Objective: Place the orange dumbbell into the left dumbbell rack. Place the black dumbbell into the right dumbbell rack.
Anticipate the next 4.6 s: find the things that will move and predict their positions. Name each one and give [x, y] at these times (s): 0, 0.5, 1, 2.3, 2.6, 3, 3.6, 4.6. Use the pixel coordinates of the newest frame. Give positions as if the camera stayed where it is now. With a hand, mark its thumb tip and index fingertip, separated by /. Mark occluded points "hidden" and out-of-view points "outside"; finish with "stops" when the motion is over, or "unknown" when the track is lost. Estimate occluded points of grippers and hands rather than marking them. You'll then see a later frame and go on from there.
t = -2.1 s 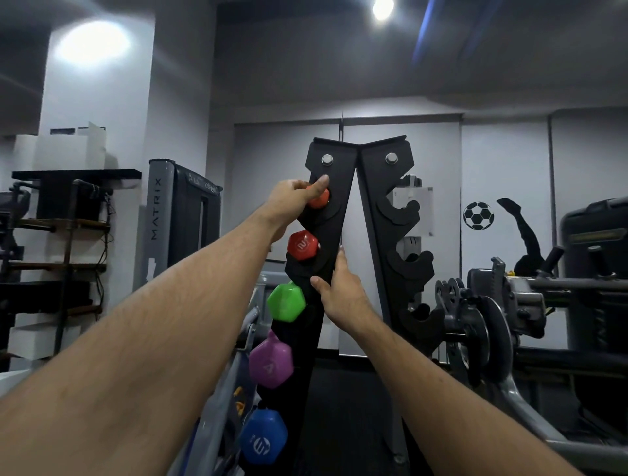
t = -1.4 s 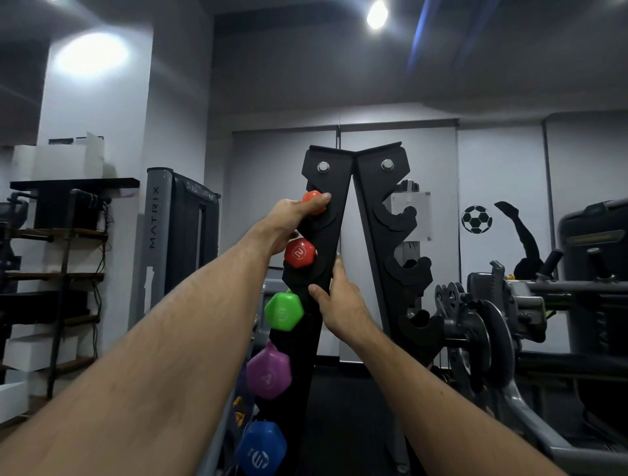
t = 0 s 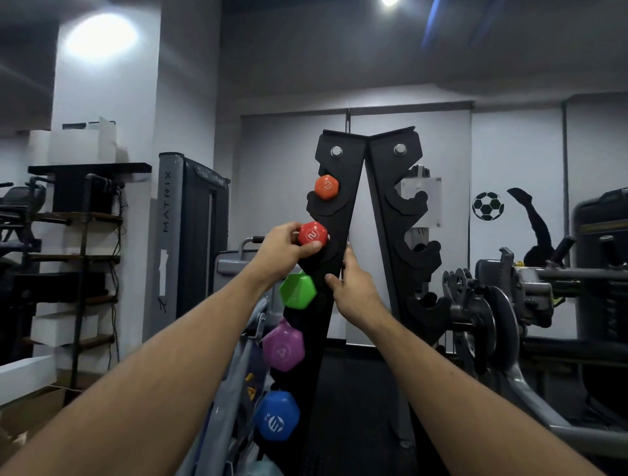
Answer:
left hand: [319, 247]/[312, 235] [317, 248]/[311, 232] [304, 313]/[290, 287] outside outside outside outside outside
right hand: [329, 274]/[344, 239] [329, 275]/[343, 239] [344, 368]/[350, 336] outside outside outside outside outside

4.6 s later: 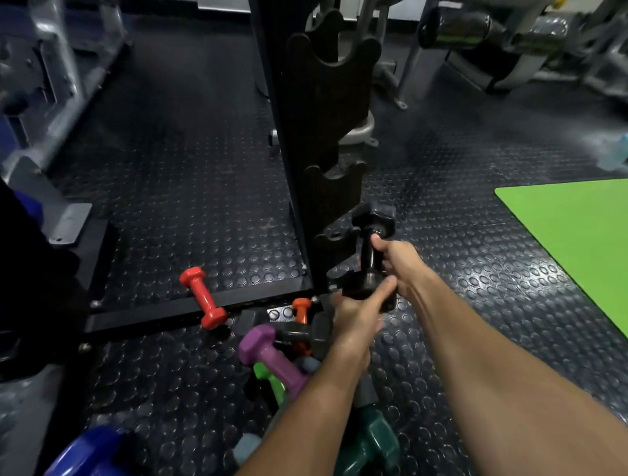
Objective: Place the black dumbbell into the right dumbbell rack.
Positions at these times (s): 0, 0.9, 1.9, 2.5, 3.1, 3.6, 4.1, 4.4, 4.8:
black dumbbell: [371, 255] [355, 269] [353, 272] [343, 276] [342, 276] [343, 277] [349, 277] [342, 280] [342, 283]
left hand: [390, 272]/[363, 283] [338, 269]/[360, 272] [350, 271]/[344, 275] [367, 280]/[320, 284] [355, 286]/[332, 283] [353, 274]/[335, 288] [348, 274]/[338, 289] [311, 285]/[302, 291] [213, 332]/[210, 333]
right hand: [370, 241]/[365, 253] [341, 241]/[336, 242] [348, 256]/[341, 253] [334, 251]/[333, 252] [340, 256]/[334, 253] [347, 260]/[339, 267] [350, 263]/[342, 268] [365, 258]/[356, 270] [280, 311]/[278, 311]

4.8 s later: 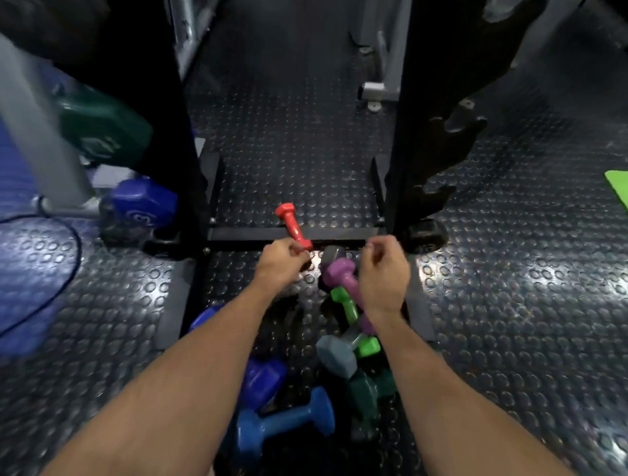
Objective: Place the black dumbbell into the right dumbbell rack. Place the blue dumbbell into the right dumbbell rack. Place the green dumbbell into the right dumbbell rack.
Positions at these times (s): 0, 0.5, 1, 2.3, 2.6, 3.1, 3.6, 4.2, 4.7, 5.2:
dark blue dumbbell: [251, 371] [233, 356] [236, 350] [460, 218] [493, 195] [521, 153] [473, 156] [447, 180] [444, 195] [444, 195]
left hand: [309, 255]/[305, 256] [236, 314]/[215, 316] [238, 329]/[218, 319] [427, 228]/[417, 249] [471, 218]/[462, 227] [510, 180]/[508, 201] [477, 172]/[474, 181] [433, 185]/[440, 199] [420, 205]/[422, 224] [429, 303]/[427, 318]
right hand: [371, 246]/[369, 246] [254, 353]/[274, 351] [245, 375]/[264, 376] [492, 194]/[493, 193] [526, 162]/[526, 186] [506, 143]/[506, 153] [461, 150]/[466, 150] [439, 160]/[438, 157] [472, 176]/[464, 176] [441, 306]/[440, 313]

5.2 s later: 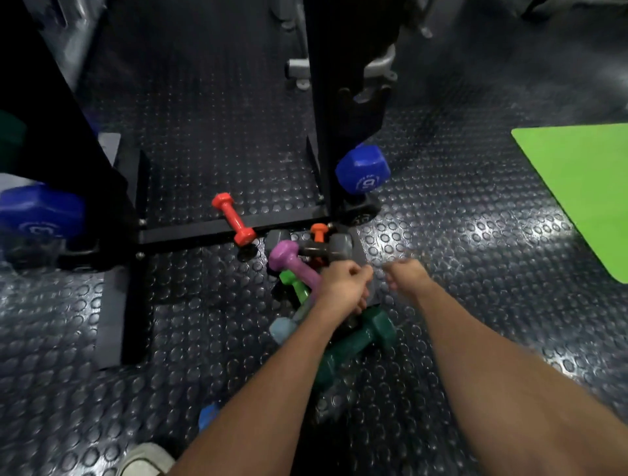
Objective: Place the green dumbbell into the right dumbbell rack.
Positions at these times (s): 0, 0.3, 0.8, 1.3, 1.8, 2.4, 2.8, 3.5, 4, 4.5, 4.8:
dark green dumbbell: [353, 343] [361, 341] [356, 346] [390, 304] [423, 197] [434, 100] [428, 51] [379, 86] [375, 91] stops
left hand: [368, 269]/[367, 284] [345, 340]/[340, 359] [333, 347]/[303, 363] [377, 302]/[366, 310] [404, 208]/[389, 220] [424, 111]/[429, 137] [439, 75]/[417, 105] [351, 108]/[385, 118] [353, 76]/[361, 103] [297, 140]/[309, 169] [272, 206]/[268, 222]
right hand: [383, 271]/[384, 277] [360, 305]/[377, 317] [363, 330]/[373, 322] [412, 288]/[422, 276] [432, 169]/[449, 157] [427, 75]/[422, 95] [410, 31]/[419, 56] [388, 54]/[385, 41] [368, 59]/[360, 56] [405, 154]/[397, 156] [354, 224]/[359, 246]

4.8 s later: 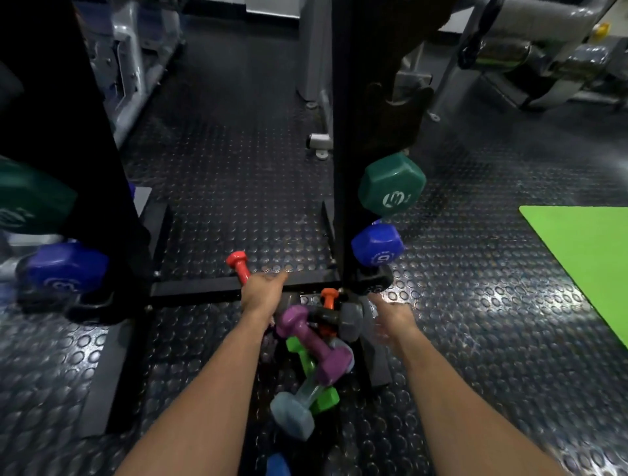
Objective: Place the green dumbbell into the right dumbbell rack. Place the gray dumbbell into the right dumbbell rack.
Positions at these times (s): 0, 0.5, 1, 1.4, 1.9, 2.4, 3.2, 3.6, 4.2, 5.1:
gray dumbbell: [325, 316] [318, 314] [337, 297] [376, 299] [454, 269] [552, 88] [458, 24] [426, 70] [413, 86] [412, 91]
left hand: [285, 271]/[280, 287] [307, 295]/[296, 306] [325, 275]/[309, 272] [365, 271]/[337, 278] [433, 274]/[405, 280] [538, 115]/[471, 165] outside outside outside [317, 390]/[280, 403]
right hand: [366, 295]/[370, 318] [323, 303]/[345, 317] [352, 304]/[362, 330] [408, 298]/[416, 323] [499, 246]/[469, 271] [517, 92]/[486, 122] [431, 17]/[433, 39] [438, 52]/[424, 38] [419, 71]/[410, 55] [344, 350]/[354, 356]

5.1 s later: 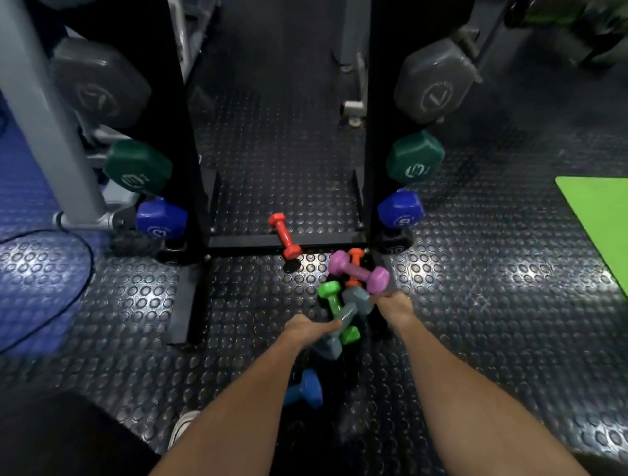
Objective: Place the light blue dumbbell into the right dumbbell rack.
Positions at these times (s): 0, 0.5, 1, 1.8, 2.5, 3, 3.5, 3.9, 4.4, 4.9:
light blue dumbbell: [344, 317] [340, 320] [337, 316] [443, 216] [585, 51] outside outside outside outside outside
left hand: [344, 322]/[314, 331] [346, 343]/[317, 334] [323, 308]/[310, 309] [411, 203]/[407, 202] [509, 74]/[510, 76] outside/[579, 3] outside outside outside outside
right hand: [367, 297]/[375, 303] [348, 304]/[358, 307] [359, 309]/[374, 318] [488, 200]/[512, 204] [571, 55]/[532, 82] outside/[562, 7] outside outside outside outside

